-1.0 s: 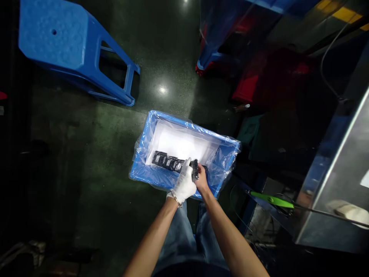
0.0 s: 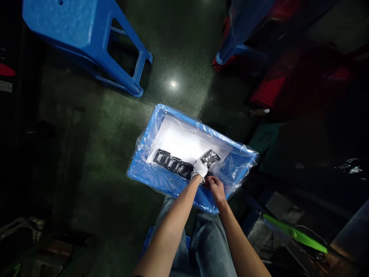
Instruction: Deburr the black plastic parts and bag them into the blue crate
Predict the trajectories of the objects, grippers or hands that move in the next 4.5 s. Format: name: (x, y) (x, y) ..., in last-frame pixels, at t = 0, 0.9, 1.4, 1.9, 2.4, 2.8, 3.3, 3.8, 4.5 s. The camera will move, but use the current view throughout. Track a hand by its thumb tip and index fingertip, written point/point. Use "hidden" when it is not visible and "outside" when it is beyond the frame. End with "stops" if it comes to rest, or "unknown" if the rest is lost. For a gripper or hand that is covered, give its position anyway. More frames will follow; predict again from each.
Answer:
left hand: (209, 162)/(205, 161) (167, 162)/(165, 160) unknown
right hand: (207, 176)/(207, 177) (194, 176)/(194, 177) unknown

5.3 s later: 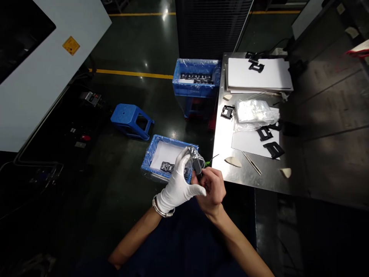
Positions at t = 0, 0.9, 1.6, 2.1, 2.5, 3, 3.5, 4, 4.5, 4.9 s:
black plastic part in clear bag: (197, 165) (205, 172) (209, 171) (217, 176) (224, 176) (273, 192) (314, 222) (310, 213) (305, 213) (309, 216)
left hand: (207, 184)/(191, 153) (211, 178)/(216, 170) (215, 178)/(216, 169) (220, 188)/(228, 175) (226, 191)/(236, 176) (268, 204)/(286, 197) (309, 231)/(334, 233) (313, 226)/(312, 212) (313, 228)/(312, 218) (311, 228)/(328, 227)
right hand: (195, 177)/(202, 169) (226, 166)/(222, 169) (231, 167)/(228, 171) (244, 167)/(236, 173) (253, 167)/(245, 174) (319, 200)/(300, 203) outside/(348, 242) (365, 236)/(340, 236) (363, 235)/(336, 233) outside/(342, 236)

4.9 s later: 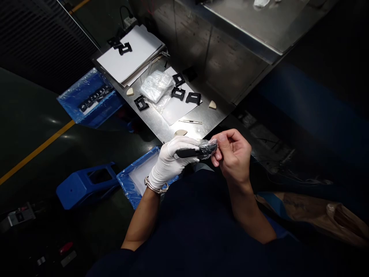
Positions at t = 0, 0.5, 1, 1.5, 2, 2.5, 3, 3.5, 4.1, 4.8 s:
black plastic part in clear bag: (195, 152) (193, 153) (190, 152) (184, 148) (186, 148) (182, 153) (161, 168) (141, 193) (131, 209) (138, 200)
left hand: (201, 158)/(204, 148) (199, 160)/(201, 150) (198, 157)/(200, 150) (190, 155)/(190, 146) (193, 152)/(191, 145) (184, 153)/(188, 151) (167, 173)/(161, 163) (149, 196)/(143, 190) (131, 213)/(131, 209) (137, 202)/(139, 204)
right hand: (220, 134)/(219, 142) (220, 136)/(218, 143) (204, 145)/(207, 142) (204, 137)/(201, 141) (203, 138)/(201, 143) (185, 154)/(180, 150) (167, 170)/(166, 168) (146, 188)/(150, 190) (130, 206)/(132, 208) (139, 196)/(141, 195)

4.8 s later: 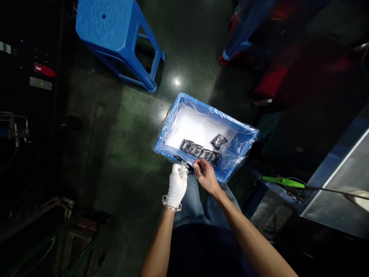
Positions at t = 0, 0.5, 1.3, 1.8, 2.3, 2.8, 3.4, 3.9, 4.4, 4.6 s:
black plastic part in clear bag: (184, 164) (186, 159) (182, 149) (179, 143) (177, 140) stops
black plastic part in clear bag: (186, 146) (186, 146) (186, 146) (186, 146) (188, 145) (219, 170) outside hidden hidden hidden
left hand: (183, 167)/(183, 171) (188, 165)/(185, 169) (181, 144)/(179, 145) unknown
right hand: (194, 164)/(194, 165) (193, 160)/(198, 164) (192, 161)/(188, 163) (180, 152)/(182, 156) (187, 146)/(187, 141) (224, 162)/(224, 166) outside unknown

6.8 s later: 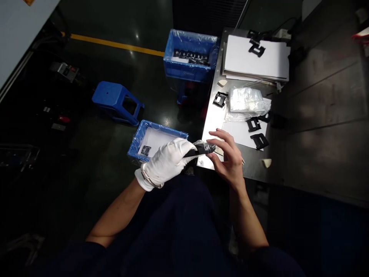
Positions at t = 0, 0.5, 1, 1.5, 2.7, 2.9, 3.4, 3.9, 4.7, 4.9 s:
black plastic part in clear bag: (199, 150) (199, 153) (200, 157) (195, 162) (188, 182) (177, 187) (168, 176) (234, 167) (250, 159) (238, 157)
left hand: (197, 154)/(198, 149) (198, 156)/(200, 153) (191, 154)/(202, 156) (200, 169)/(195, 161) (190, 195)/(193, 187) (178, 196)/(183, 190) (173, 182)/(174, 164) unknown
right hand: (208, 152)/(207, 141) (208, 157)/(206, 148) (210, 161)/(208, 153) (205, 165)/(204, 158) (199, 186)/(196, 178) (190, 191)/(187, 182) (181, 185)/(181, 180) (246, 172)/(241, 168) (270, 160)/(263, 161) (271, 156)/(265, 158)

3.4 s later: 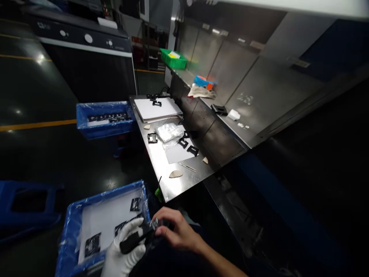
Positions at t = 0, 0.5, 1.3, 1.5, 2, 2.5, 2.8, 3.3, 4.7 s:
black plastic part in clear bag: (138, 237) (186, 180) (190, 167) (185, 171) (178, 173) (187, 165) (191, 163) (192, 162) hidden
beige wedge-shaped pad: (205, 160) (205, 160) (205, 160) (205, 160) (206, 159) (206, 150) (208, 150) (246, 142) hidden
right hand: (155, 231)/(154, 227) (194, 178)/(190, 177) (200, 160)/(198, 163) (200, 158)/(198, 160) (203, 152)/(204, 155) (214, 142)/(207, 143) (214, 141)/(210, 142) (250, 139)/(248, 134) (206, 93)/(203, 93)

